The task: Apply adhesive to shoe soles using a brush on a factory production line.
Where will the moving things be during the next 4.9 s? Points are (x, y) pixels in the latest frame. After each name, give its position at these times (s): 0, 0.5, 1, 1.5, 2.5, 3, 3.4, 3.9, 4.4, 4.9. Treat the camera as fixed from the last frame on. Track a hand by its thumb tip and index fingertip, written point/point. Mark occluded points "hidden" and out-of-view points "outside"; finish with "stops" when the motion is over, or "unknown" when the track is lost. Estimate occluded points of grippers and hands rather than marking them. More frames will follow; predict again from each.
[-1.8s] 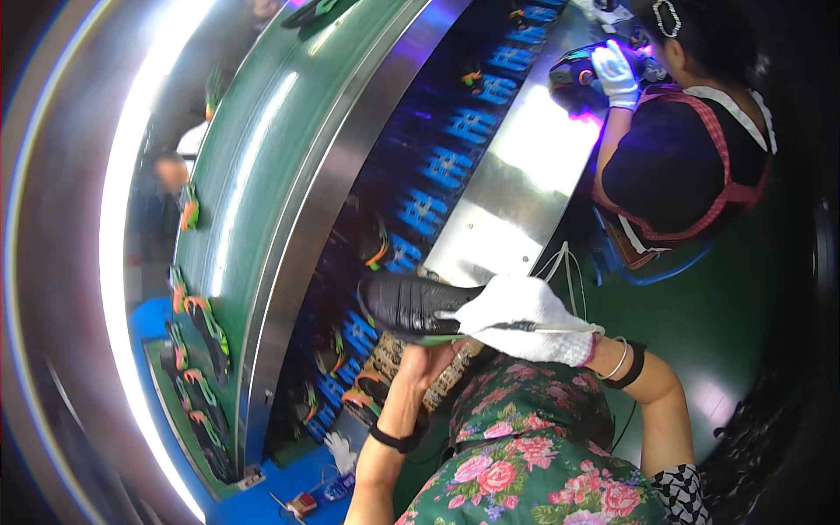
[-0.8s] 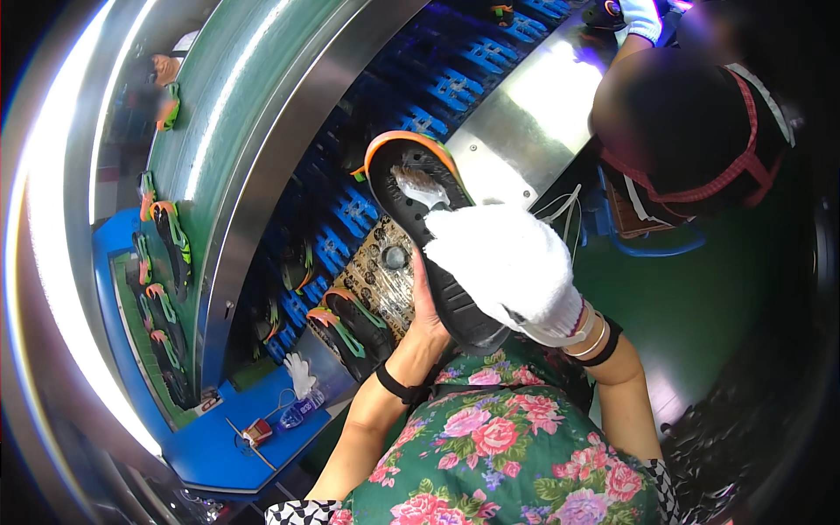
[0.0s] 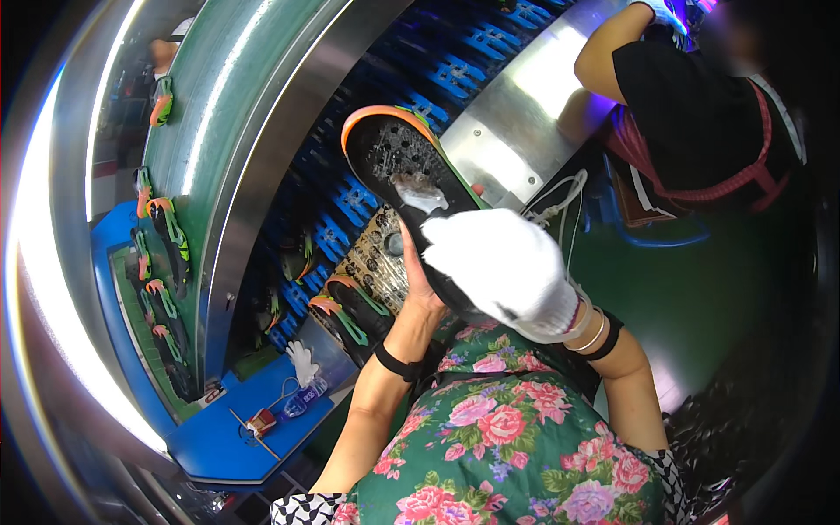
adhesive brush with feed tube: (436, 210) (430, 251) (433, 274) (446, 272) (444, 302) (442, 292) (502, 160) (492, 275) (527, 245) (513, 249)
black sole with orange-green trim: (423, 210) (399, 191) (392, 195) (399, 198) (439, 198) (431, 195) (452, 226) (374, 231) (306, 276) (137, 182)
left hand: (399, 213)/(463, 185) (356, 210)/(422, 157) (346, 203)/(411, 153) (345, 208)/(420, 164) (386, 207)/(427, 191) (381, 203)/(430, 184) (408, 216)/(471, 210) (346, 231)/(404, 210) (315, 294)/(352, 234) (149, 256)/(223, 131)
right hand: (457, 272)/(445, 244) (462, 286)/(445, 273) (455, 312)/(443, 304) (476, 296)/(464, 290) (475, 342)/(449, 334) (467, 310)/(457, 302) (509, 182)/(492, 166) (527, 275)/(532, 261) (549, 244)/(547, 230) (532, 246)/(526, 235)

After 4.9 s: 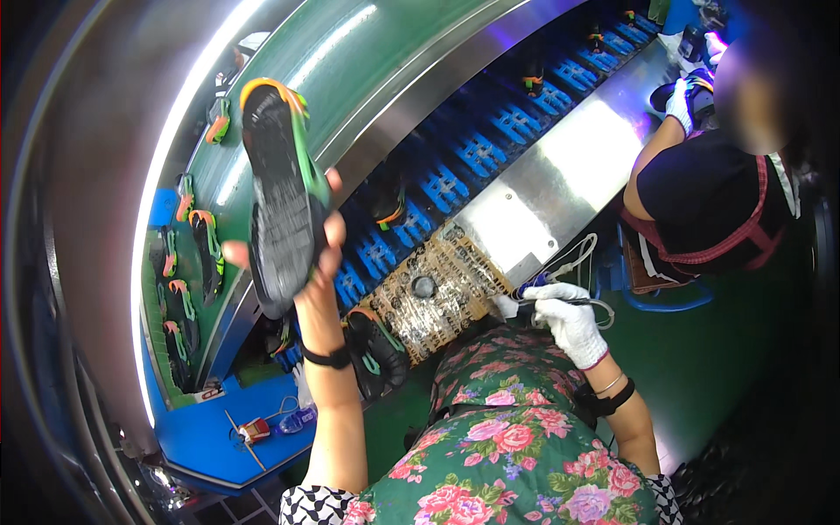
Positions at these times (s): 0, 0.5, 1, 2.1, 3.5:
adhesive brush with feed tube: (525, 307) (525, 305) (507, 293) (516, 277) (466, 306)
black sole with orange-green trim: (282, 194) (280, 112) stops
black sole with orange-green trim: hidden outside hidden (394, 41) (455, 344)
left hand: (219, 253)/(306, 167) (318, 111)/(358, 97) outside (323, 77)/(310, 77) (400, 272)/(434, 254)
right hand: (542, 305)/(538, 295) (535, 303)/(530, 293) (518, 293)/(514, 286) (524, 280)/(518, 269) (492, 309)/(476, 284)

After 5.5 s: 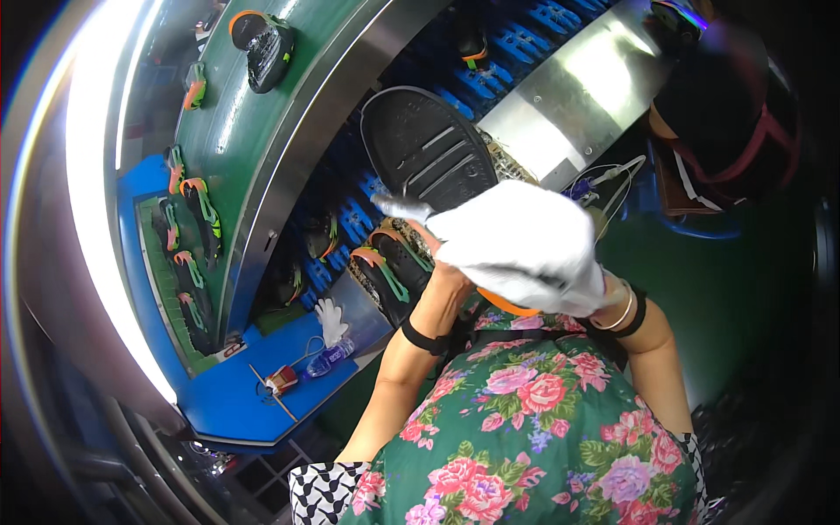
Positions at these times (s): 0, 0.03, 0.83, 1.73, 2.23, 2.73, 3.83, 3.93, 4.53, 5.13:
adhesive brush with feed tube: (430, 218) (432, 221) (477, 215) (495, 247) (506, 237) (508, 244) (526, 241) (531, 237) (532, 232) (509, 244)
black sole with orange-green trim: (440, 177) (440, 179) (435, 187) (420, 174) (417, 171) (414, 170) (432, 151) (434, 148) (434, 141) (429, 143)
left hand: (390, 212)/(449, 169) (390, 212)/(451, 169) (390, 204)/(462, 171) (364, 202)/(461, 158) (358, 207)/(447, 154) (358, 201)/(447, 155) (377, 181)/(473, 146) (381, 179)/(476, 144) (381, 174)/(479, 142) (348, 186)/(467, 123)
right hand: (476, 256)/(454, 240) (478, 259)/(459, 243) (505, 267)/(488, 252) (526, 285)/(516, 271) (533, 274)/(526, 257) (529, 282)/(524, 266) (554, 277)/(548, 262) (559, 269)/(553, 254) (556, 268)/(550, 254) (537, 281)/(524, 276)

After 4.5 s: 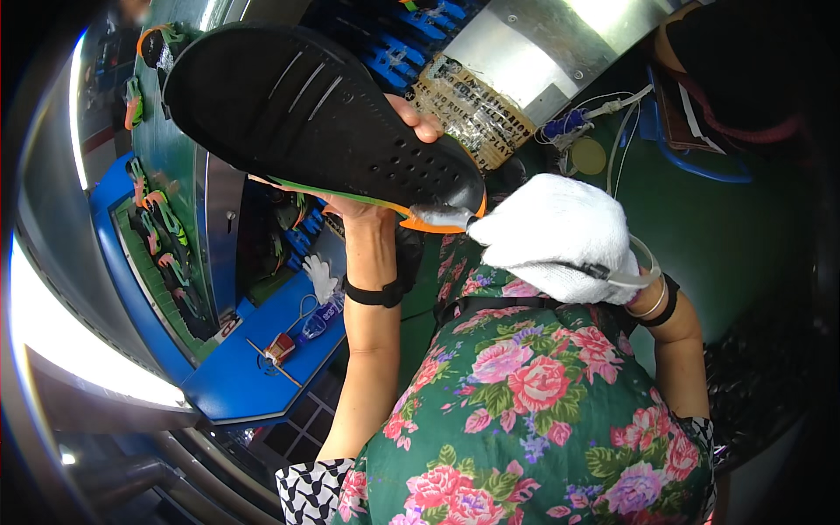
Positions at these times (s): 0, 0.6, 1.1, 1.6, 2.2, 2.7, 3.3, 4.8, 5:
adhesive brush with feed tube: (470, 223) (441, 239) (459, 229) (486, 218) (481, 217) (476, 213) (474, 206) (498, 124) (502, 143)
black sole with orange-green trim: (322, 125) (335, 116) (332, 118) (328, 111) (334, 102) (350, 94) (441, 110) (463, 121) (466, 124)
left hand: (268, 186)/(387, 108) (259, 188)/(378, 80) (262, 178)/(386, 95) (288, 172)/(396, 101) (306, 162)/(412, 100) (293, 140)/(412, 85) (320, 88)/(436, 51) (450, 123)/(481, 114) (448, 131)/(480, 124)
right hand: (506, 267)/(490, 258) (482, 283)/(458, 284) (500, 280)/(477, 280) (513, 264)/(501, 258) (511, 262)/(497, 260) (503, 257)/(488, 249) (512, 250)/(493, 242) (517, 148)/(494, 127) (519, 173)/(501, 152)

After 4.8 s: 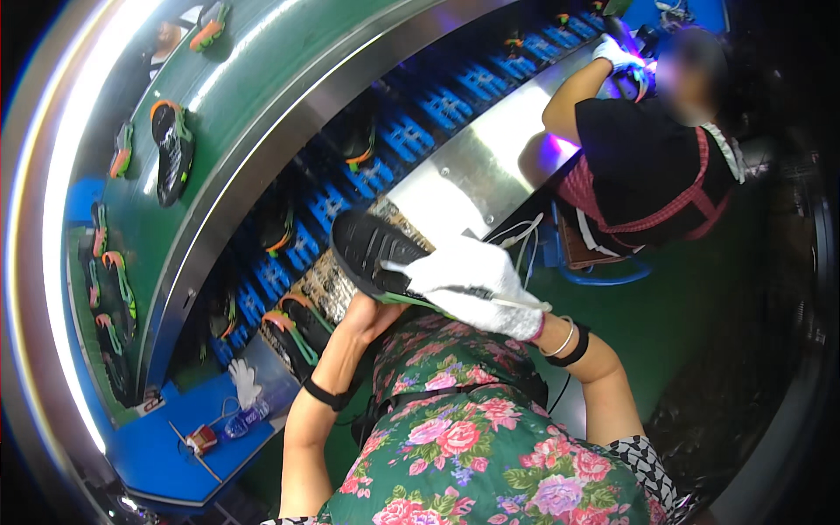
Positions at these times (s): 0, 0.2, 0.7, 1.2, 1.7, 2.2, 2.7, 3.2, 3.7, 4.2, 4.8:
adhesive brush with feed tube: (423, 276) (423, 290) (416, 273) (376, 257) (395, 246) (380, 289) (390, 295) (391, 331) (403, 321) (394, 328) (398, 352)
black sole with orange-green trim: (394, 265) (396, 268) (389, 258) (398, 252) (380, 254) (363, 232) (343, 242) (343, 243) (350, 242) (384, 251) (411, 254)
left hand: (383, 266)/(408, 260) (382, 272)/(407, 268) (341, 266)/(416, 248) (378, 279)/(425, 268) (343, 264)/(414, 243) (325, 258)/(409, 225) (303, 253)/(384, 212) (303, 246)/(380, 211) (297, 251)/(385, 219) (327, 242)/(404, 234) (360, 248)/(391, 250)
right hand: (434, 293)/(420, 278) (434, 311)/(422, 296) (442, 306)/(425, 291) (402, 311)/(377, 287) (424, 298)/(402, 283) (405, 326)/(388, 320) (418, 326)/(406, 318) (413, 368)/(403, 360) (429, 347)/(420, 337) (423, 367)/(405, 357) (433, 381)/(410, 374)

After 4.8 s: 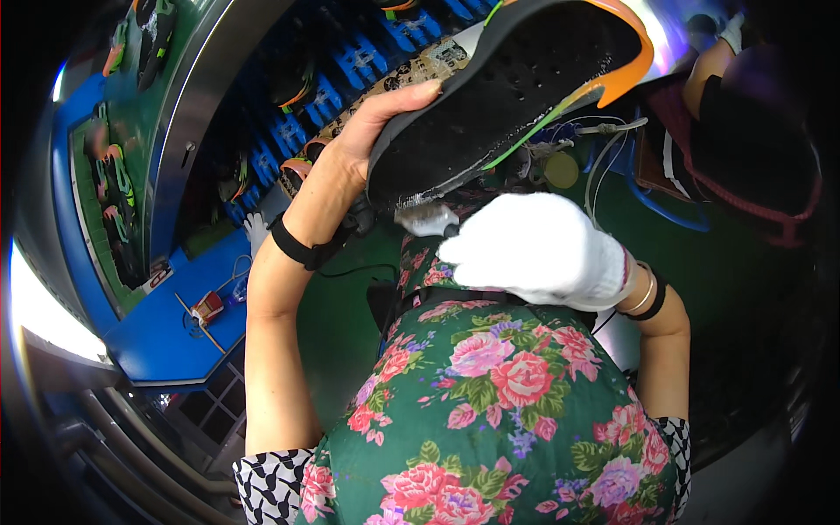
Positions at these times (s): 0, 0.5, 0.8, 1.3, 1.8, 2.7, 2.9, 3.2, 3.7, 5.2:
adhesive brush with feed tube: (450, 231) (442, 209) (461, 214) (506, 70) (547, 193) (536, 120) (545, 118) (546, 98) (542, 86) (545, 110)
black sole with orange-green trim: (499, 98) (491, 77) (456, 73) (459, 111) (348, 77) hidden hidden hidden hidden hidden
left hand: (417, 81)/(460, 92) (397, 64)/(457, 66) (399, 60)/(477, 73) (406, 101)/(481, 111) (268, 146)/(397, 64) unknown
right hand: (489, 279)/(462, 266) (476, 253)/(455, 248) (484, 223)/(483, 212) (509, 132)/(488, 110) (570, 210)/(577, 199) (551, 136)/(549, 122) (559, 132)/(557, 117) (554, 114)/(553, 103) (538, 102)/(540, 90) (543, 116)/(543, 99)

